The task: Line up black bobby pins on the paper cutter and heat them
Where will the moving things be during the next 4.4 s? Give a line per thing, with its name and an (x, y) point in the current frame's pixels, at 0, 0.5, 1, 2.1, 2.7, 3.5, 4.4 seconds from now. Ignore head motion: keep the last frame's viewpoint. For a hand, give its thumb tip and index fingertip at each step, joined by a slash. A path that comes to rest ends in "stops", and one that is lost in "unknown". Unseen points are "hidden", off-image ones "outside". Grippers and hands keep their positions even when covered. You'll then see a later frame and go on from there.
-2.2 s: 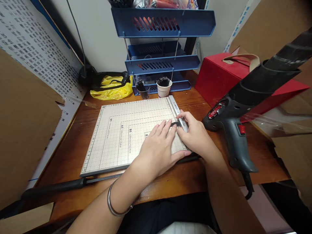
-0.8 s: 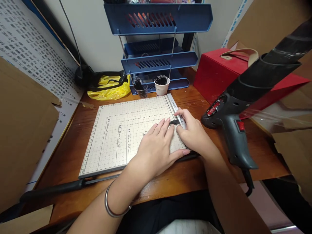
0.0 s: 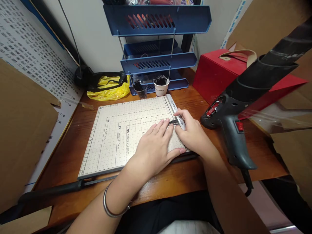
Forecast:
single black bobby pin: hidden hidden hidden hidden hidden (170, 122) (178, 118)
left hand: (187, 151)/(172, 124) (188, 150)/(171, 123) (187, 148)/(173, 124) (194, 148)/(175, 120) (166, 129)/(168, 126) (168, 125)/(171, 128) (180, 123)/(183, 127)
right hand: (177, 126)/(173, 116) (177, 125)/(172, 119) (177, 126)/(172, 119) (177, 127)/(173, 114) (178, 126)/(175, 125) (174, 124)/(172, 125) (178, 119)/(176, 121)

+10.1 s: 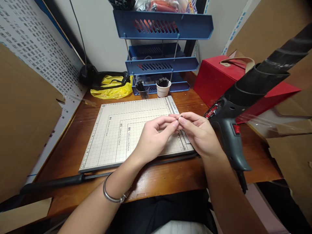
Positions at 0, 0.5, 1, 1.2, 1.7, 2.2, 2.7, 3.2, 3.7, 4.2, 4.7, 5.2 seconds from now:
bunch of black bobby pins: hidden hidden (160, 129) (160, 129) (170, 123) (171, 123) (172, 123) (172, 123) (170, 124) (168, 123) stops
left hand: (180, 123)/(182, 125) (178, 121)/(178, 122) (179, 123)/(181, 123) (177, 124)/(176, 120) (162, 125)/(164, 127) (164, 128)/(164, 130) (165, 128)/(163, 131) (164, 127)/(163, 130) (163, 126)/(163, 126) (156, 126)/(156, 123) (157, 125)/(155, 122) (156, 125)/(156, 126)
right hand: (178, 119)/(178, 117) (178, 119)/(178, 115) (180, 118)/(180, 118) (184, 114)/(183, 113) (182, 111)/(182, 110) (178, 117)/(179, 113) (176, 126)/(174, 108) (177, 125)/(174, 109) (178, 127)/(174, 110) (177, 126)/(173, 112) (177, 126)/(171, 118) (176, 126)/(171, 121)

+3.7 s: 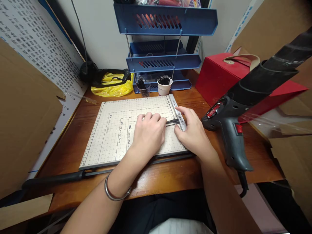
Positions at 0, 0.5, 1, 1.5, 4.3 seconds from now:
left hand: (163, 124)/(163, 125) (157, 124)/(157, 121) (157, 123)/(156, 121) (157, 123)/(157, 124) (157, 128)/(156, 121)
right hand: (178, 126)/(175, 108) (178, 125)/(174, 110) (178, 125)/(172, 116) (177, 125)/(172, 120) unknown

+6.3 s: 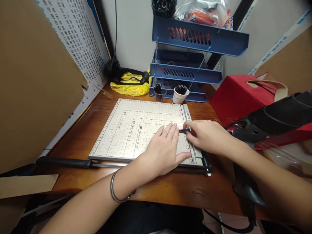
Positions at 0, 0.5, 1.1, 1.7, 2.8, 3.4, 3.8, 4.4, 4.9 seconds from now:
bunch of black bobby pins: (182, 131) (187, 131) (187, 131) (187, 131) (187, 133) (181, 132) (177, 131) (173, 131) (173, 131)
left hand: (193, 154)/(179, 129) (197, 156)/(183, 128) (198, 157)/(184, 128) (198, 158)/(185, 128) (198, 162)/(184, 126) (199, 162)/(184, 126) (184, 152)/(173, 121) (181, 156)/(165, 126) (180, 157)/(165, 126)
right hand: (189, 131)/(187, 131) (196, 121)/(189, 120) (191, 133)/(187, 129) (191, 133)/(187, 130) (196, 125)/(197, 114) (185, 126)/(192, 114) (185, 126)/(189, 115) stops

